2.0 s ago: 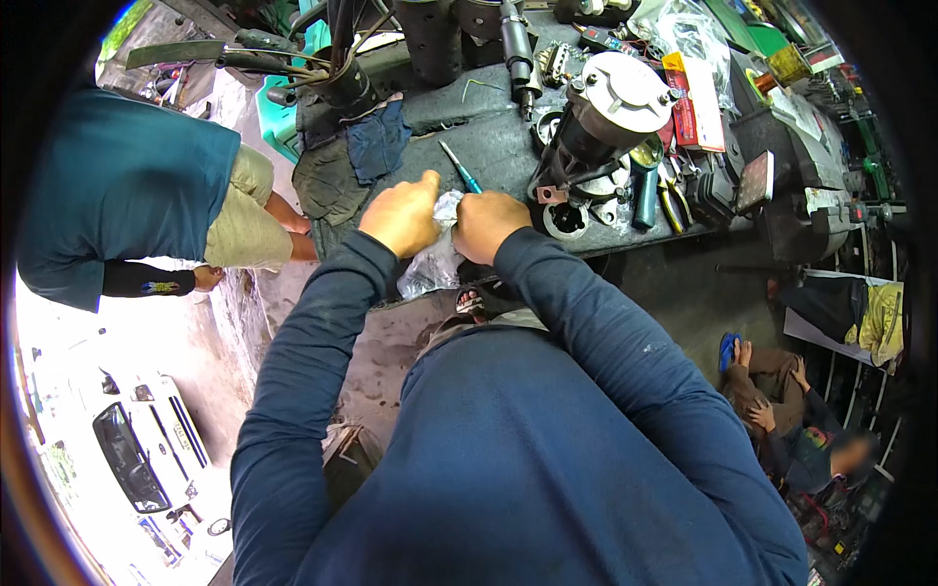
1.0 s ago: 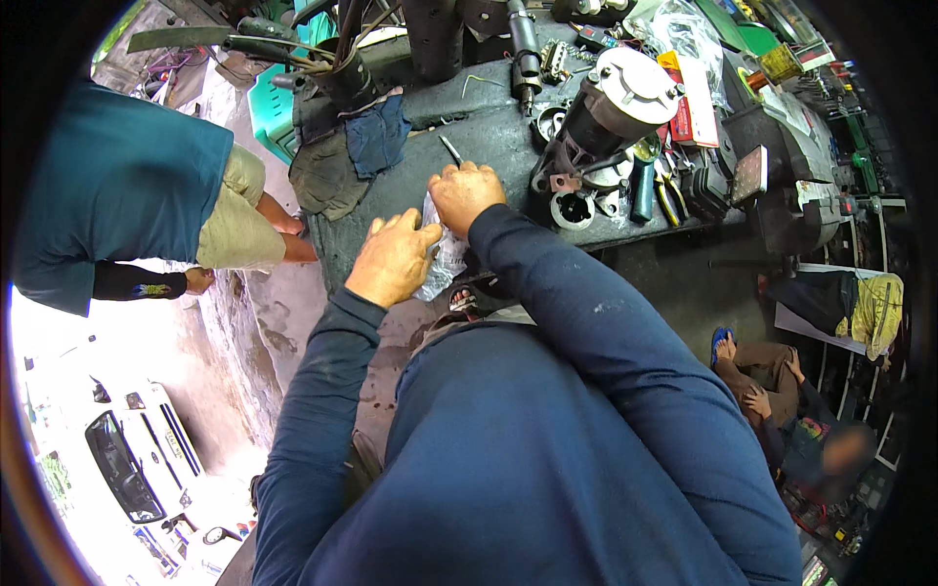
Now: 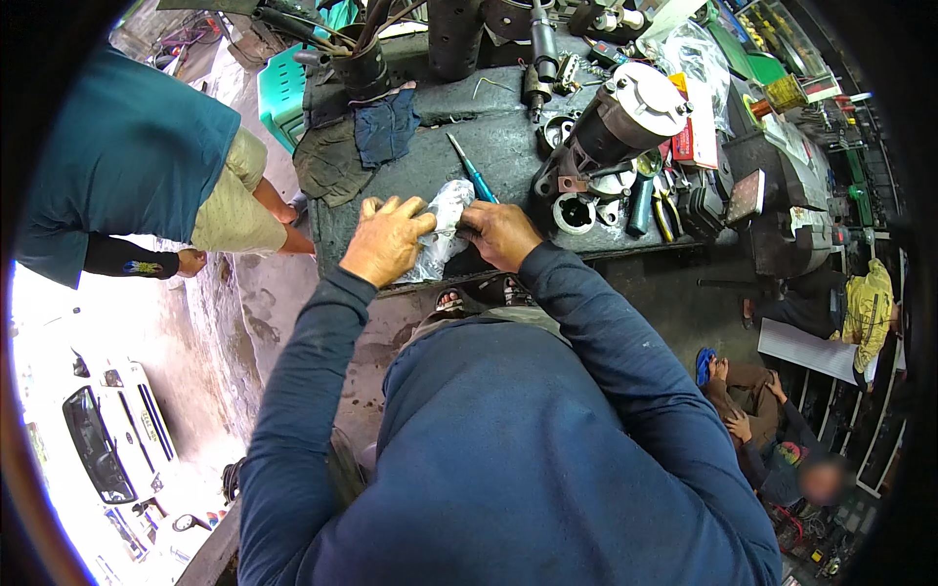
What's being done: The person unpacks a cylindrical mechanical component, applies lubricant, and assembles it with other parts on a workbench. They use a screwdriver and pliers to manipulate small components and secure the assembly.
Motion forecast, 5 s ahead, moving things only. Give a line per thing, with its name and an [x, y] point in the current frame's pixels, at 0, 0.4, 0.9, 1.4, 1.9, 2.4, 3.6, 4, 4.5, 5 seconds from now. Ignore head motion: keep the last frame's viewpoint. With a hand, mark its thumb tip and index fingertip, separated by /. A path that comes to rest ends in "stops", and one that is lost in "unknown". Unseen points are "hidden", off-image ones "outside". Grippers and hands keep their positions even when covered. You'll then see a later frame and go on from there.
silver cylindrical solenoid: [448, 209] [448, 210] [453, 208] [453, 215] [449, 206] [449, 199] [440, 178] [444, 199] [441, 197] [460, 205]
wide clear plastic bag: [441, 231] [432, 228] [451, 214] [447, 227] [445, 202] [446, 195] [441, 205] [447, 230] [449, 230] [462, 233]
left hand: [414, 238]/[427, 224] [406, 224]/[406, 214] [440, 246]/[439, 235] [426, 260]/[427, 252] [444, 236]/[432, 215] [449, 225]/[438, 207] [435, 185]/[431, 169] [428, 181]/[425, 183] [415, 166]/[422, 179] [438, 188]/[429, 190]
right hand: [464, 236]/[460, 221] [469, 236]/[467, 227] [463, 241]/[461, 231] [473, 239]/[469, 227] [463, 219]/[457, 208] [459, 201]/[459, 187] [455, 179]/[453, 170] [457, 183]/[455, 178] [447, 195]/[436, 199] [455, 217]/[464, 197]

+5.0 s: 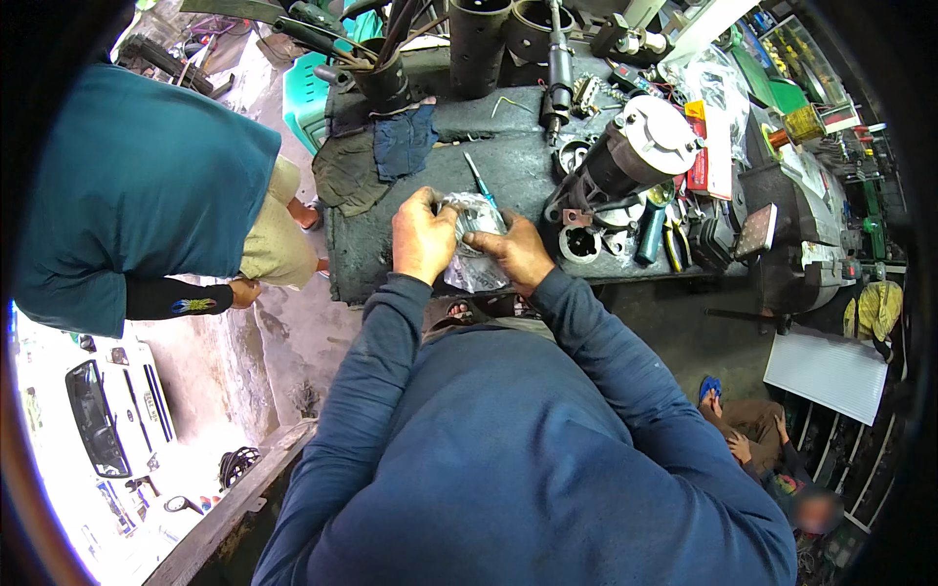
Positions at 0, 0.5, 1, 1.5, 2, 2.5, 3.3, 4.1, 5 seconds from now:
silver cylindrical solenoid: [472, 224] [470, 222] [475, 237] [477, 253] [488, 270] [493, 263] [476, 282] [482, 213] [473, 234]
wide clear plastic bag: [472, 252] [472, 252] [481, 267] [482, 288] [486, 299] [497, 288] [466, 297] [469, 219] [477, 217]
left hand: [451, 207]/[442, 208] [445, 209]/[431, 198] [445, 216]/[445, 212] [455, 224]/[460, 223] [476, 240]/[482, 244] [492, 262]/[491, 221] [448, 254]/[456, 248] [447, 219]/[470, 194] [485, 258]/[478, 212]
right hand: [466, 236]/[477, 215] [468, 245]/[476, 220] [473, 255]/[470, 239] [481, 277]/[471, 251] [495, 305]/[476, 262] [502, 292]/[493, 244] [492, 324]/[465, 277] [466, 236]/[488, 176] [494, 252]/[498, 208]

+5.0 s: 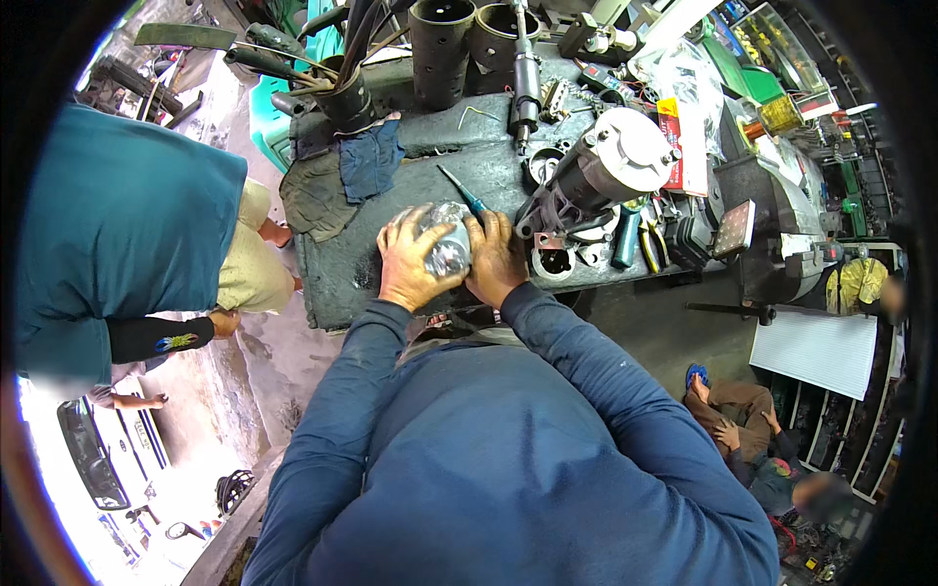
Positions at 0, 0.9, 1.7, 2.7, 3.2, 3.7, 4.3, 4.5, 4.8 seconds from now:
silver cylindrical solenoid: [446, 246] [379, 229] [394, 238] [439, 249] [453, 231] [399, 257] [404, 289] [406, 299] [406, 291]
wide clear plastic bag: [447, 234] [435, 206] [438, 222] [427, 224] stops
narrow clear plastic bag: hidden [382, 225] [391, 229] [350, 158] [339, 208] stops
left hand: [459, 270]/[449, 224] [345, 204]/[362, 201] [349, 213]/[378, 203] [286, 136]/[296, 128] [378, 196]/[375, 190] [368, 228]/[386, 226] [392, 268]/[391, 266] [411, 283]/[381, 272] [430, 327]/[373, 257]
right hand: [468, 262]/[470, 218] [452, 240]/[480, 194] [478, 198]/[477, 201] [466, 229]/[430, 244] [480, 212]/[439, 237] [430, 274]/[442, 273] [426, 308]/[442, 297] [429, 318]/[446, 310] [433, 312]/[447, 313]

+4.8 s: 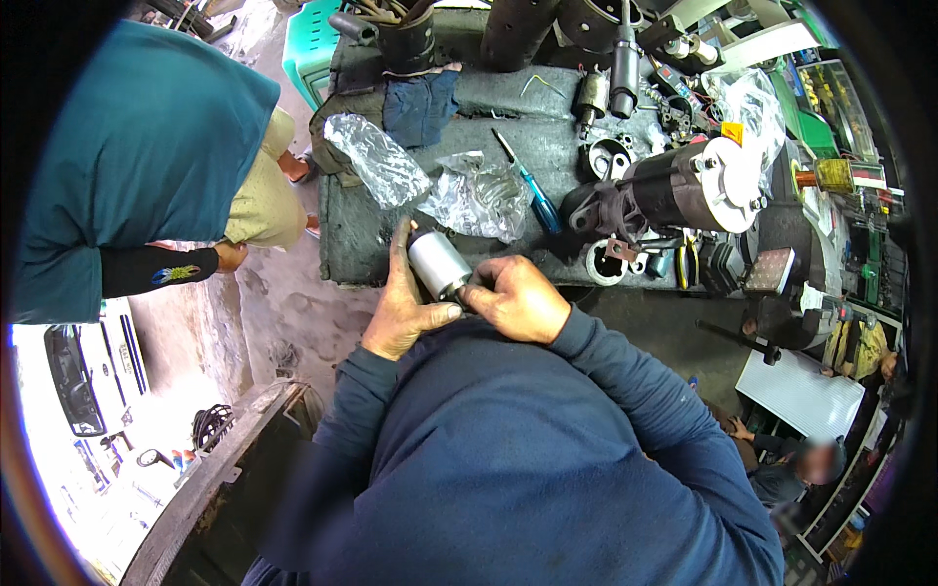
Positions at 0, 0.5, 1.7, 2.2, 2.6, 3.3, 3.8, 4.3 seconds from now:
silver cylindrical solenoid: [438, 264] [451, 277] [422, 282] [418, 275] [407, 276] [388, 284] [393, 291] [378, 283]
wide clear plastic bag: [476, 196] [476, 196] [485, 219] [475, 189] [461, 115] [488, 132] stops
narrow clear plastic bag: [375, 160] [375, 160] [375, 160] [375, 160] [375, 160] [375, 160] [360, 138] [404, 171]
left hand: [461, 309]/[406, 219] [473, 329]/[440, 241] [456, 326]/[412, 247] [453, 320]/[407, 236] [433, 315]/[400, 240] [412, 320]/[380, 248] [421, 331]/[382, 257] [401, 320]/[371, 248]
right hand: [465, 293]/[476, 294] [478, 310]/[488, 317] [521, 270]/[519, 255] [517, 236]/[522, 223] [510, 161]/[515, 158] [495, 259]/[506, 222] [365, 167]/[387, 113] [403, 168]/[432, 129]

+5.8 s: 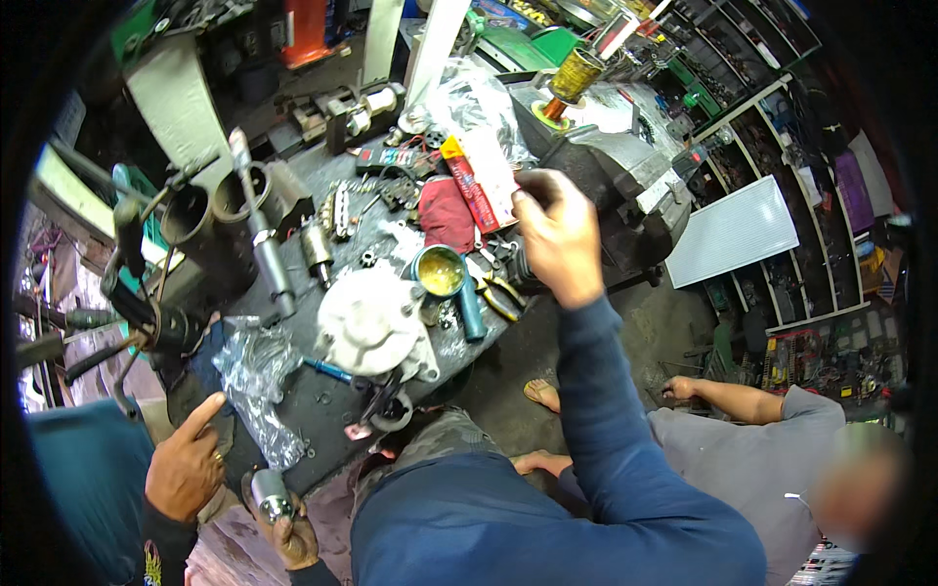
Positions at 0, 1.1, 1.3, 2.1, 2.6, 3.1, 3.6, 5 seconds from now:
silver cylindrical solenoid: [271, 494] [316, 509] [315, 511] [284, 516] [282, 478] [296, 470] [323, 493] [312, 458]
red rag: [446, 214] [446, 214] [446, 214] [446, 214] [446, 214] [440, 201] [437, 214] [444, 155]
left hand: [279, 513]/[254, 472] [339, 529]/[284, 496] [340, 531]/[284, 495] [299, 541]/[261, 494] [281, 508]/[265, 455] [298, 503]/[279, 458] [330, 519]/[306, 482] [321, 495]/[289, 426]
right hand: [511, 205]/[511, 192] [398, 237]/[399, 224] [410, 207]/[420, 200] [316, 461]/[304, 434] [500, 296]/[503, 289] [440, 233]/[444, 221] [447, 203]/[455, 189] [496, 297]/[502, 290]

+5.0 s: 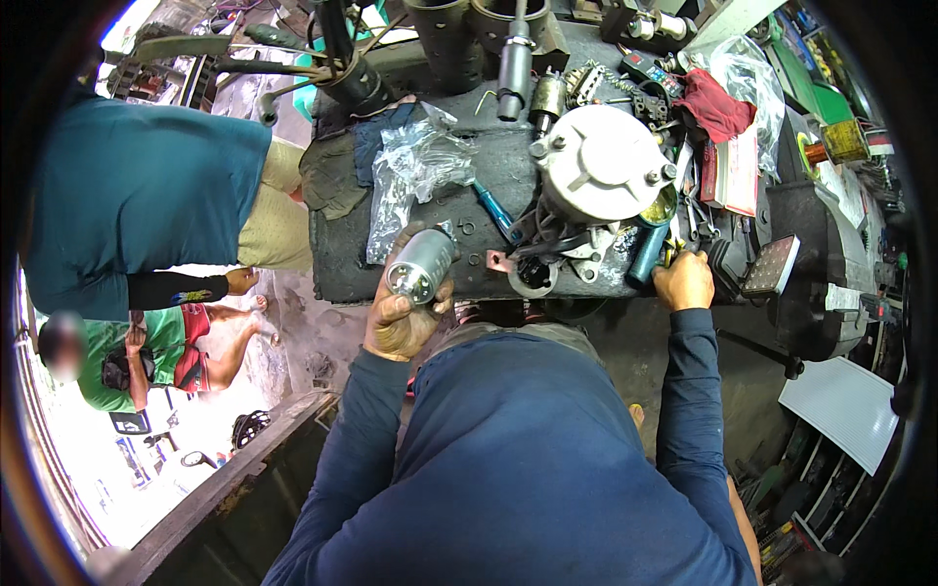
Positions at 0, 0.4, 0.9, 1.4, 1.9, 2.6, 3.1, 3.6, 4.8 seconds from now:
silver cylindrical solenoid: [421, 265] [417, 269] [394, 274] [389, 280] [408, 271] [410, 261] [395, 258] [361, 236] [373, 218]
yellow-handled long-nose pliers: [676, 246] [691, 345] [445, 306] [442, 313] [465, 310] [679, 250] [659, 256] stops
small metal solenoid plunger: hidden hidden hidden hidden hidden hidden [429, 271] [431, 260] [407, 235]
left hand: [403, 302]/[420, 225] [389, 270]/[423, 244] [372, 270]/[397, 256] [382, 292]/[399, 260] [402, 289]/[405, 243] [379, 246]/[402, 236] [386, 254]/[361, 223] [357, 230]/[346, 202] [403, 242]/[404, 220]
right hand: [671, 263]/[679, 262] [656, 376]/[664, 357] [494, 347]/[499, 326] [493, 353]/[493, 336] [517, 359]/[512, 328] [659, 264]/[683, 259] [424, 277]/[434, 294] [445, 290]/[447, 301] [458, 296]/[451, 270]

